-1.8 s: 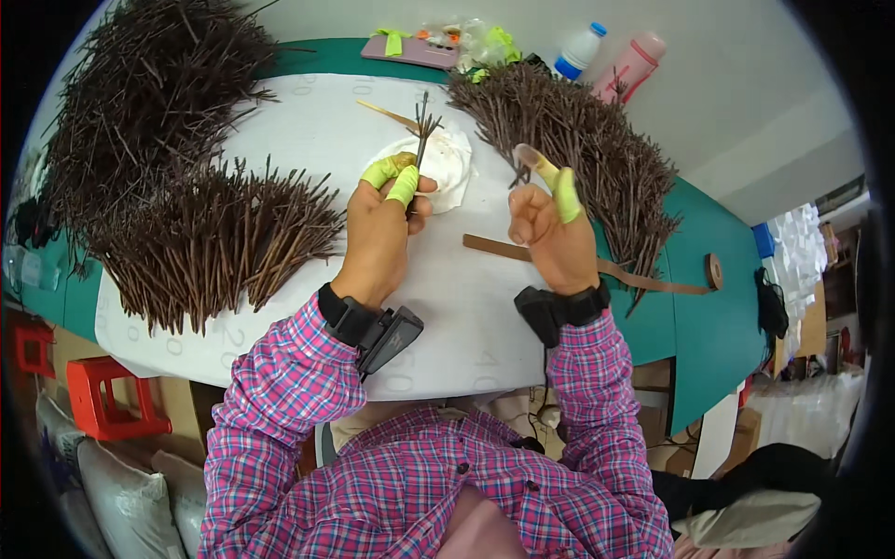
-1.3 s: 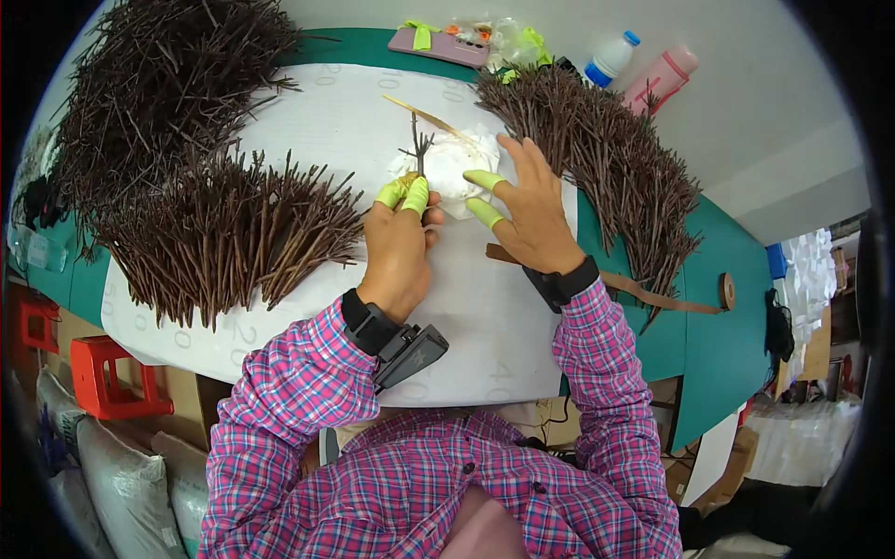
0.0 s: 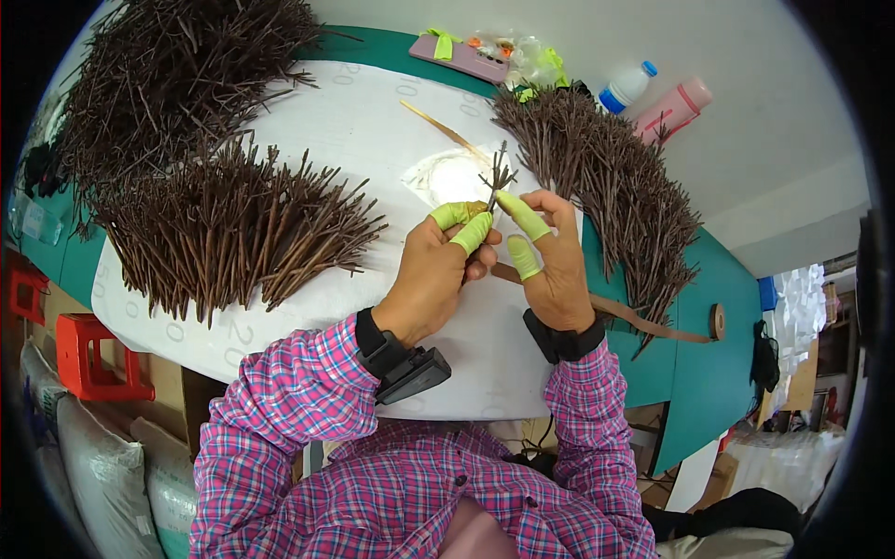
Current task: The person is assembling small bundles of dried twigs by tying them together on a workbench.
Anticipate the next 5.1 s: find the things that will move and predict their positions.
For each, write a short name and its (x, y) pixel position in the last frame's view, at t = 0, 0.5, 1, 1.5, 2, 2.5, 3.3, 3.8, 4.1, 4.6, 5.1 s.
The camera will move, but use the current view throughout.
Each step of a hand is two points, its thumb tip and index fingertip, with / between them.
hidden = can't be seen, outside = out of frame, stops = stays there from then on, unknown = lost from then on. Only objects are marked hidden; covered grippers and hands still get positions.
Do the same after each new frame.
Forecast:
small dark twig bundle: (494, 193) (494, 190) (451, 166) (464, 174) (482, 184) (477, 178) (541, 244) (522, 234) (527, 251) (299, 235) (178, 253)
brown paper tape with roll: (629, 316) (629, 316) (629, 316) (629, 316) (629, 316) (635, 320) (539, 260) (639, 329) (620, 326) (626, 335) (638, 343)
left hand: (481, 224)/(488, 211) (483, 219)/(490, 207) (454, 194)/(455, 190) (462, 204)/(467, 200) (474, 210)/(481, 208) (470, 207)/(478, 203) (520, 267)/(527, 252) (508, 262)/(517, 251) (506, 277)/(518, 272) (281, 251)/(312, 242) (165, 268)/(184, 231)
right hand: (520, 239)/(515, 202) (564, 220)/(508, 208) (513, 226)/(492, 190) (522, 225)/(498, 187) (523, 223)/(505, 190) (543, 275)/(544, 227) (549, 275)/(571, 218) (556, 281)/(580, 232) (664, 318)/(693, 293) (715, 337)/(726, 321) (700, 304)/(703, 292)

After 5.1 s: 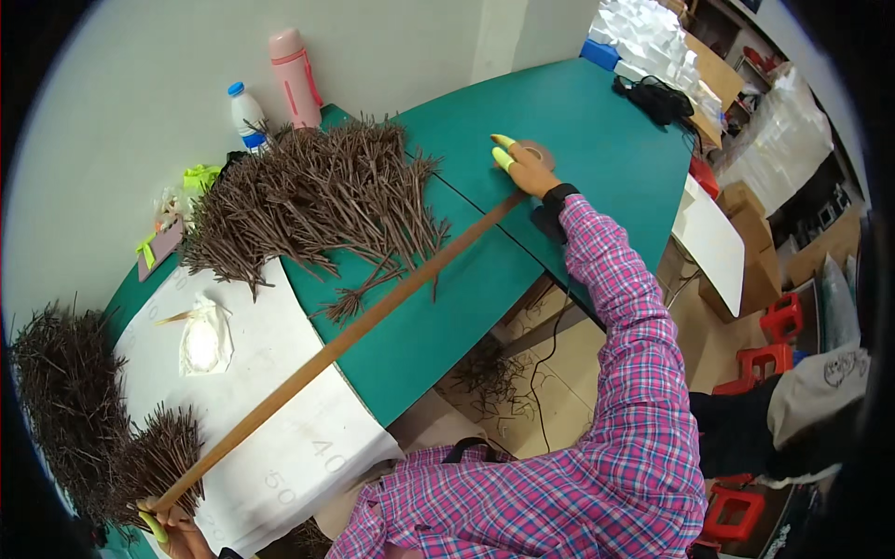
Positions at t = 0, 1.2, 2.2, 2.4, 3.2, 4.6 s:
small dark twig bundle: (145, 507) (160, 426) (199, 335) (203, 339) (211, 341) (219, 345)
brown paper tape with roll: (385, 306) (183, 496) (236, 390) (242, 388) (229, 399) (252, 365)
left hand: (148, 517)/(138, 496) (173, 451)/(174, 437) (206, 354)/(206, 345) (207, 360)/(210, 351) (208, 360)/(213, 354) (214, 364)/(218, 362)
right hand: (496, 153)/(495, 139) (217, 439)/(199, 419) (228, 331)/(222, 323) (233, 334)/(227, 326) (231, 343)/(225, 332) (237, 348)/(227, 338)

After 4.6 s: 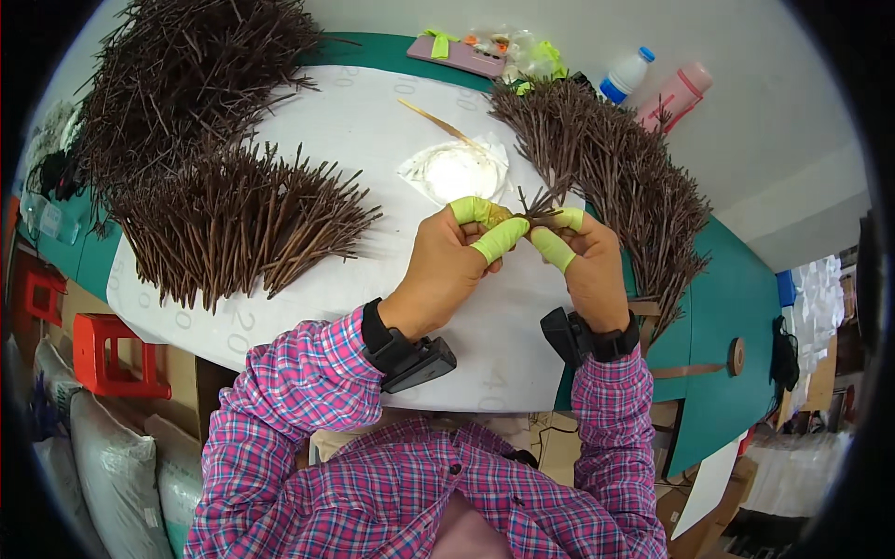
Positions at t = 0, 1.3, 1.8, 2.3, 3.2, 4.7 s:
small dark twig bundle: (531, 217) (548, 235) (545, 234) (547, 232) (544, 230) (562, 228)
brown paper tape with roll: (646, 310) (649, 310) (648, 309) (652, 311) (647, 311) (666, 394)
left hand: (517, 227)/(516, 227) (530, 247)/(532, 246) (530, 249)/(532, 245) (525, 241)/(534, 245) (527, 237)/(528, 241) (541, 238)/(541, 266)
right hand: (537, 236)/(533, 217) (545, 255)/(546, 231) (544, 250)/(544, 231) (555, 251)/(552, 230) (544, 240)/(542, 226) (557, 243)/(554, 232)

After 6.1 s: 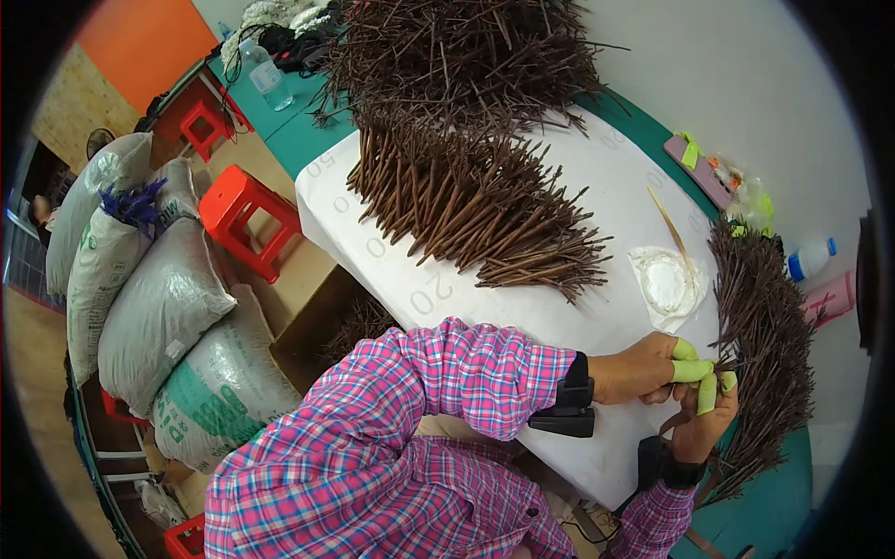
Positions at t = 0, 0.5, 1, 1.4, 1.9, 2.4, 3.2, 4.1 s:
small dark twig bundle: (719, 366) (719, 366) (720, 368) (734, 373) (699, 361) (701, 364) (712, 370) hidden
brown paper tape with roll: (699, 541) (699, 541) (700, 542) hidden hidden hidden hidden (705, 520)
left hand: (703, 369)/(691, 387) (703, 368)/(692, 386) (705, 368)/(693, 388) (711, 373)/(697, 393) (633, 386)/(630, 357) (630, 393)/(627, 355) (726, 346)/(728, 322) unknown
right hand: (707, 375)/(708, 363) (705, 374)/(708, 363) (708, 376)/(708, 365) (708, 382)/(712, 367) (714, 361)/(719, 358) (716, 365)/(720, 363) (724, 373)/(727, 372) (732, 377)/(743, 358)

